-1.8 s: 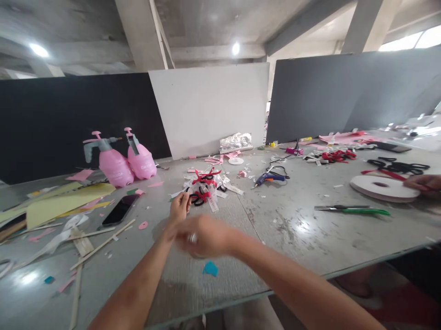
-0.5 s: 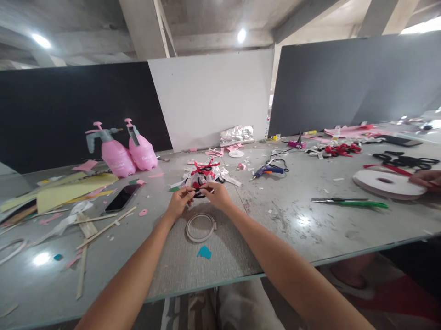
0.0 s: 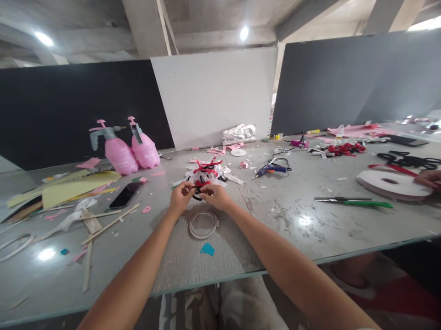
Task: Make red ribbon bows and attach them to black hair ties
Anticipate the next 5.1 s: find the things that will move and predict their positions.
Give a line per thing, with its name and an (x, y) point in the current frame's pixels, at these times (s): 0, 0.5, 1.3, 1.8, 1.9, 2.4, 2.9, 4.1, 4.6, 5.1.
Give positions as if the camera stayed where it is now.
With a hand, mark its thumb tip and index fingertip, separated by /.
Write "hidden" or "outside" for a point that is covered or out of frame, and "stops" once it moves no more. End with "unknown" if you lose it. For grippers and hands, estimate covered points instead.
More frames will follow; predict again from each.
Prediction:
black hair tie: (192, 189) (199, 188) (201, 191) (202, 189) (199, 190) (197, 189) (199, 193) (186, 193) (176, 195) (176, 195)
white spool of red ribbon: (392, 183) (392, 183) (392, 183) (392, 183) (392, 183) (392, 183) (392, 183) (252, 201) (233, 208) (230, 208)
left hand: (197, 188)/(194, 188) (200, 191)/(194, 192) (201, 191)/(196, 192) (199, 191)/(197, 187) (197, 189)/(194, 187) (196, 188)/(193, 187) (197, 191)/(198, 186) (188, 195)/(190, 191) (228, 217)/(232, 198) (232, 221)/(237, 207)
right hand: (201, 194)/(200, 193) (207, 189)/(207, 188) (207, 189)/(203, 185) (207, 188)/(206, 187) (204, 190)/(205, 189) (200, 190)/(203, 189) (201, 189)/(205, 186) (263, 219)/(257, 203) (267, 206)/(259, 194) (262, 211)/(258, 207)

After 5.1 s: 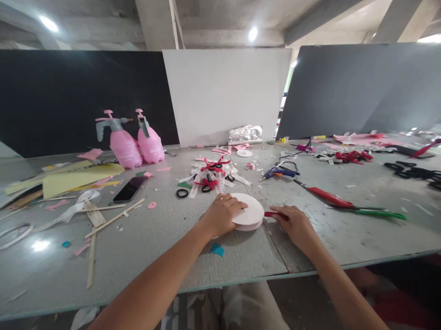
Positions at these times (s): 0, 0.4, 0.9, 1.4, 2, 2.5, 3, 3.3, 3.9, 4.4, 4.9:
white spool of red ribbon: (244, 209) (241, 208) (220, 200) (202, 202) (182, 215) (181, 220) stops
red utility knife: (325, 195) (325, 195) (325, 195) (325, 195) (325, 195) (325, 195) (314, 186) (324, 180) (284, 232) (252, 278) (249, 261)
red ribbon strip: (273, 214) (277, 226) (299, 231) (290, 224) (274, 221) (269, 228) (274, 225) (272, 225) (277, 226) (269, 221) (266, 217)
left hand: (243, 223)/(248, 209) (253, 233)/(246, 207) (230, 219)/(225, 196) (213, 217)/(208, 197) (194, 232)/(192, 210) (197, 201)/(197, 198) (234, 231)/(231, 217) (224, 230)/(221, 219) (223, 224)/(223, 228) (223, 213)/(222, 216) (225, 212)/(222, 202)
right hand: (273, 214)/(268, 210) (293, 233)/(290, 232) (375, 254)/(366, 253) (376, 241)/(373, 236) (346, 220)/(343, 219) (342, 212)/(335, 204) (311, 186)/(323, 190) (329, 184)/(335, 183) (286, 250)/(280, 234) (246, 259)/(235, 254) (236, 236)/(230, 241)

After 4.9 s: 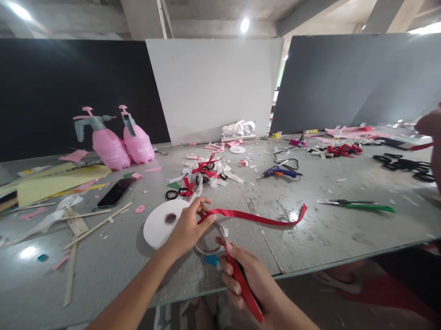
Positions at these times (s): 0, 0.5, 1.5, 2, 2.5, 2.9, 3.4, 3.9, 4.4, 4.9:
red utility knife: (238, 273) (235, 268) (236, 272) (237, 276) (236, 269) (241, 279) (234, 271) (234, 272) (236, 271) (276, 245)
red ribbon strip: (258, 219) (260, 218) (256, 226) (256, 226) (257, 226) (256, 227) (254, 225) (255, 225) (256, 225) (245, 226)
left hand: (215, 215)/(213, 204) (210, 215)/(210, 203) (218, 223)/(216, 226) (218, 229)/(213, 226) (219, 233)/(211, 233) (218, 237)/(210, 235) (219, 240)/(219, 238) (219, 241)/(219, 239) (219, 241)/(218, 239) (220, 250)/(215, 245)
right hand: (226, 242)/(221, 246) (224, 239)/(214, 240) (226, 244)/(213, 246) (227, 249)/(216, 251) (219, 245)/(223, 255) (223, 254)/(226, 263) (219, 248)/(221, 256) (219, 250)/(221, 258) (221, 251)/(223, 259) (254, 219)/(253, 224)

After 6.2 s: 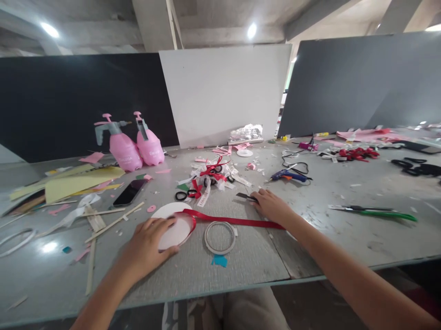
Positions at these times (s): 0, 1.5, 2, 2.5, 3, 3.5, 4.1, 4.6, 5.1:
white spool of red ribbon: (171, 225) (322, 191) stops
red utility knife: (256, 201) (276, 206) stops
red ribbon strip: (241, 222) (248, 222) (239, 217) (215, 182) (217, 178) (213, 179) (214, 180) (214, 182) (213, 191)
left hand: (175, 245)/(177, 221) (230, 220)/(226, 215) (239, 219)/(232, 215) (210, 180)/(205, 189) (199, 175)/(202, 184) (201, 175)/(205, 189) (207, 179)/(209, 180) (206, 179)/(208, 178) (210, 180)/(208, 182)
right hand: (253, 202)/(252, 197) (297, 200)/(296, 189) (248, 217)/(250, 220) (224, 183)/(218, 180) (235, 170)/(230, 175) (225, 179)/(223, 181) (224, 179)/(224, 182) (223, 181)/(223, 183) (217, 183)/(217, 185)

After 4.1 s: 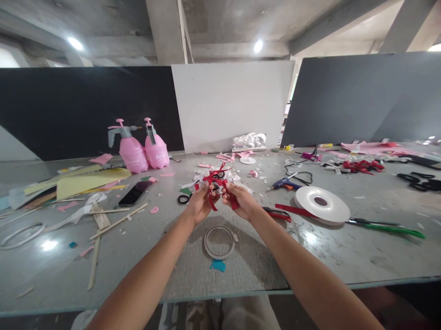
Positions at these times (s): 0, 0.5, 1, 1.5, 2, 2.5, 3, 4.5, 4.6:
red ribbon strip: (216, 185) (216, 187) (215, 196) (216, 191) (218, 193) (219, 190) (209, 191) (213, 197) (214, 197)
left hand: (210, 184)/(211, 185) (208, 184)/(211, 183) (212, 185)/(210, 187) (220, 191)/(215, 179) (219, 194)/(218, 182) (217, 189)/(212, 182) (201, 182)/(207, 175) (201, 180)/(204, 192) (202, 181)/(204, 191)
right hand: (226, 185)/(226, 188) (224, 186)/(225, 188) (219, 188)/(219, 190) (218, 190)/(217, 190) (218, 190)/(222, 192) (219, 191)/(220, 188) (226, 187)/(223, 185) (227, 181)/(224, 190) (223, 184)/(219, 187)

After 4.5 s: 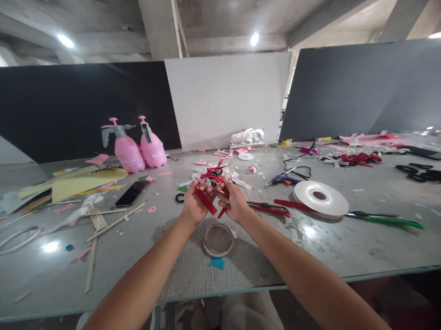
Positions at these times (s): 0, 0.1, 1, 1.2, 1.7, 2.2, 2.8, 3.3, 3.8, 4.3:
red ribbon strip: (210, 194) (211, 195) (215, 186) (216, 187) (214, 184) (210, 188) (216, 186) (215, 195) (213, 199) (215, 192)
left hand: (198, 178)/(201, 190) (199, 178)/(201, 189) (206, 181)/(205, 183) (205, 181)/(203, 181) (209, 181)/(206, 183) (214, 189)/(208, 185) (218, 191)/(211, 180) (213, 189)/(209, 179) (216, 191)/(213, 186) (211, 188)/(211, 183)
right hand: (224, 178)/(222, 186) (219, 181)/(216, 184) (219, 181)/(221, 184) (218, 183)/(218, 181) (219, 182)/(216, 183) (213, 189)/(207, 189) (218, 183)/(218, 183) (212, 188)/(211, 189) (215, 198)/(218, 201) (218, 187)/(219, 190)

